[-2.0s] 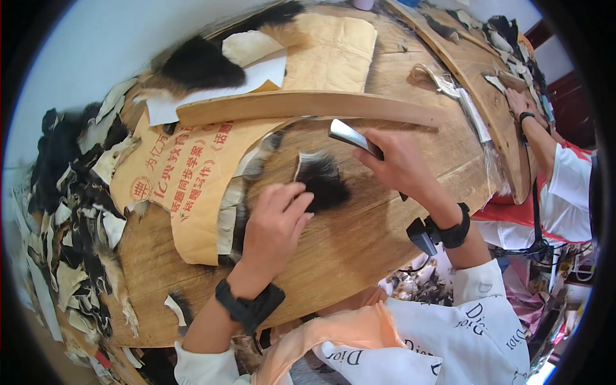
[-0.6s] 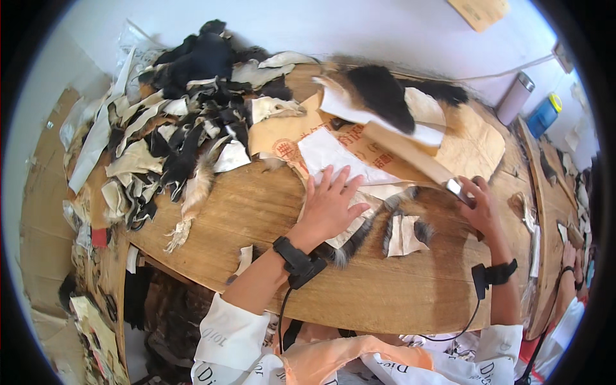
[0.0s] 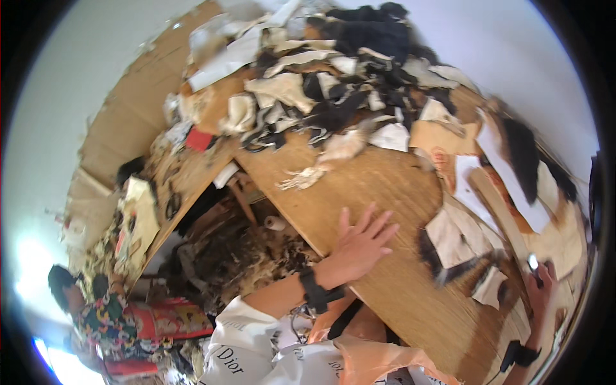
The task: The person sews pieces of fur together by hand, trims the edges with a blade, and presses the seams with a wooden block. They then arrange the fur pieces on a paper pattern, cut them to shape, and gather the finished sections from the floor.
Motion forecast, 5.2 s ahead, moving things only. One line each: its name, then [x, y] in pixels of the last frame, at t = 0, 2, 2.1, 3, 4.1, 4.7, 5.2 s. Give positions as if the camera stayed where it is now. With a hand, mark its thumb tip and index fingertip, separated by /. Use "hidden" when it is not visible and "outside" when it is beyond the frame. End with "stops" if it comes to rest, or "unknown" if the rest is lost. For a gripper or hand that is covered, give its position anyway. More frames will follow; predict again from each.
metal fur-cutting blade: [535, 268] hidden hidden [532, 283] stops
flat red case: [199, 140] [209, 146] [204, 146] [214, 88] hidden hidden hidden
long black fur piece with pale backing: [390, 138] [390, 138] [390, 138] [390, 138] [390, 138] [408, 169] [387, 211]
tan and cream fur scrap: [335, 154] [335, 154] [335, 154] [335, 154] [353, 146] [343, 164] [343, 164]
left hand: [387, 250]/[392, 223] [208, 147]/[207, 149] [198, 148]/[195, 150] [203, 86]/[202, 81] [351, 159]/[353, 148] [377, 175]/[388, 171] [350, 242]/[364, 231]
right hand: [534, 279]/[537, 266] [413, 200]/[413, 190] [404, 195]/[403, 185] [428, 231]/[430, 222] [429, 268]/[433, 256] [434, 290]/[441, 277] [397, 260]/[397, 239]

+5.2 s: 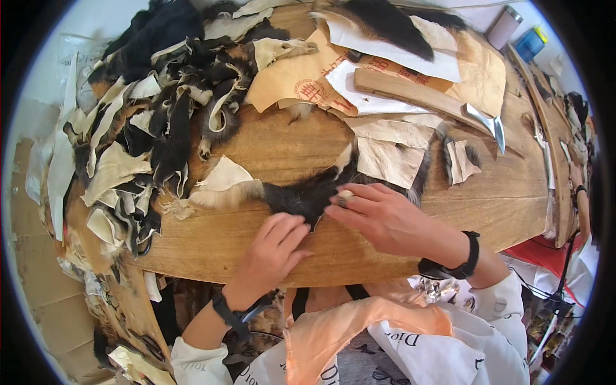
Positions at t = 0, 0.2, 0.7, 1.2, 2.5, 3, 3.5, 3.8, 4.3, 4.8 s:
metal fur-cutting blade: [491, 126] [491, 126] [491, 126] [491, 126] [462, 141] [357, 212] [357, 210] [359, 206] [349, 201] [343, 196]
long black fur piece with pale backing: [306, 195] [302, 198] [333, 223] [380, 206] [386, 201] [386, 201] [393, 207] [395, 208] [387, 207] [395, 203]
left hand: [301, 250]/[304, 231] [301, 237]/[303, 219] [303, 200]/[301, 200] [342, 181]/[338, 179] [347, 198]/[336, 174] [378, 211]/[358, 194] [379, 205]/[360, 194] [382, 204]/[362, 193] [372, 196]/[351, 185] [352, 188]/[333, 179]
right hand: [359, 225]/[341, 210] [340, 214]/[319, 194] [362, 217]/[369, 216] [414, 208]/[419, 210] [467, 147]/[468, 139] [367, 168]/[362, 163] [361, 172]/[360, 169] [364, 173]/[361, 167] [365, 174]/[361, 167] [422, 191]/[410, 185]

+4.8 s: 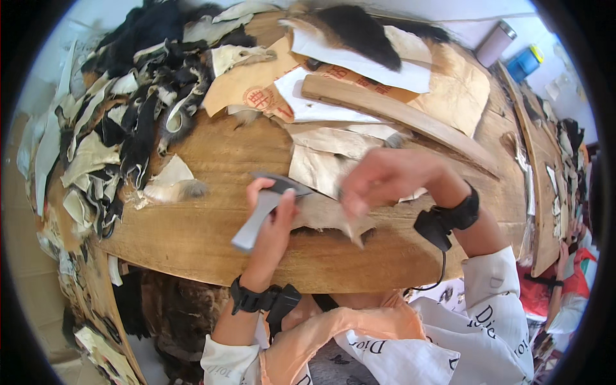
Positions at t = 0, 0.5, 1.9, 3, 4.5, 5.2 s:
metal fur-cutting blade: [268, 202] [434, 231] [483, 214] stops
small dark fur piece: [407, 165] [407, 165] [356, 175] [217, 136] stops
long black fur piece with pale backing: [322, 214] [322, 214] [322, 214] [316, 213] [315, 211] [305, 210]
left hand: [286, 196]/[269, 186] [412, 250]/[419, 206] [344, 169]/[349, 158] [306, 198]/[317, 185] [302, 183]/[310, 183] [303, 178]/[310, 175]
right hand: [353, 205]/[342, 198] [423, 244]/[426, 223] [530, 215]/[529, 214] [336, 206]/[339, 198] [329, 184]/[329, 180] [324, 192]/[314, 180]

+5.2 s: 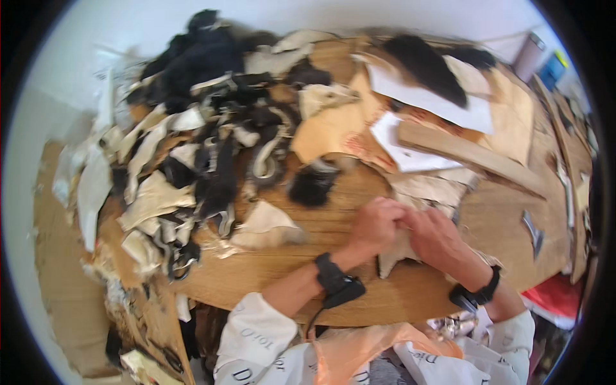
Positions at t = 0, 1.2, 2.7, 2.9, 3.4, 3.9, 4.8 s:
long black fur piece with pale backing: [402, 250] [416, 250] [412, 250] [410, 249] [414, 249] [410, 250] [416, 251]
needle with white thread: hidden [552, 246] [472, 288] [471, 293] [425, 251] [434, 272] [420, 295]
left hand: [397, 219]/[404, 217] [400, 224]/[406, 221] [393, 229]/[404, 224] [393, 228]/[403, 223] [407, 249]/[411, 240] [397, 226]/[395, 222] [394, 233]/[396, 229]

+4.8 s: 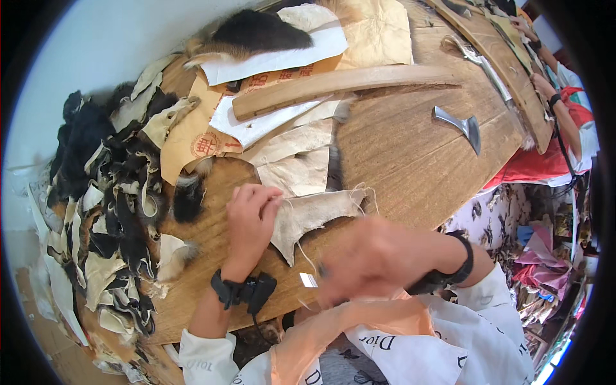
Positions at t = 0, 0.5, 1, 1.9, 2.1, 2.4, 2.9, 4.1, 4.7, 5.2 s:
metal fur-cutting blade: [461, 126] [461, 126] [461, 126] [461, 126] [461, 126] [461, 126] [461, 126] [275, 214] [288, 214] [285, 222]
long wooden block: [345, 81] [345, 81] [345, 81] [345, 81] [345, 81] [345, 91] [358, 72] [365, 68] stops
brown paper pattern with red print: [210, 123] [210, 123] [210, 123] [210, 123] [210, 123] [214, 128] [246, 113] [247, 127] stops
long black fur piece with pale backing: [308, 213] [308, 213] [323, 211] [306, 214] [306, 214] [306, 214] [306, 214] [306, 214] [302, 225] [299, 233]
needle with white thread: [310, 262] [347, 219] [413, 200] [495, 132] hidden hidden hidden [510, 128] stops
left hand: [280, 205]/[280, 200] [278, 199]/[277, 197] [299, 213]/[297, 211] [180, 194]/[188, 195] [179, 158]/[183, 156] [211, 132]/[204, 131] [241, 160]/[238, 137] [320, 207]/[322, 188] [308, 214]/[311, 212] [315, 224]/[311, 218]
right hand: [346, 289]/[342, 291] [375, 234]/[369, 230] [421, 231]/[416, 224] [498, 98]/[498, 100] [506, 94]/[507, 97] [455, 89]/[450, 70] [440, 88]/[434, 67] [305, 218]/[309, 198] [336, 196]/[343, 193] [332, 204]/[338, 202]

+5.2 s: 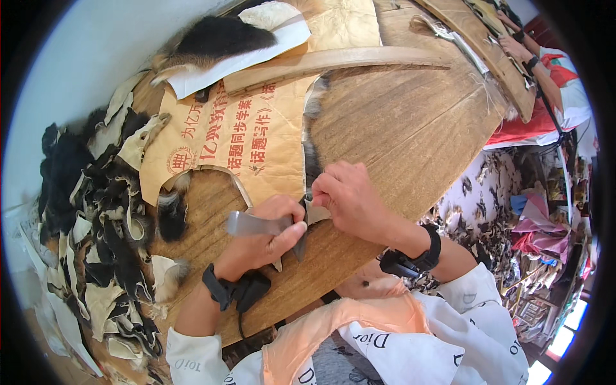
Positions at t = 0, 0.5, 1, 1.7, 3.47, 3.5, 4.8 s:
metal fur-cutting blade: [269, 227] [275, 227] [309, 178] [274, 207] [260, 202] [254, 203] [442, 89]
long black fur piece with pale backing: [287, 236] [275, 245] [275, 245] [267, 236] [262, 226] [262, 226] hidden
small black and cream fur offcut: [319, 213] hidden hidden [390, 224] [390, 224] [390, 224] hidden
left hand: [300, 225]/[296, 219] [307, 229]/[301, 219] [234, 212]/[235, 206] [255, 208]/[251, 204] [276, 245]/[272, 237] [265, 248]/[262, 241] [355, 141]/[359, 138]
right hand: [316, 202]/[321, 199] [328, 242]/[311, 200] [304, 151]/[276, 150] [265, 200]/[262, 200] [272, 224]/[270, 220] [268, 224]/[265, 221] [434, 99]/[432, 93]

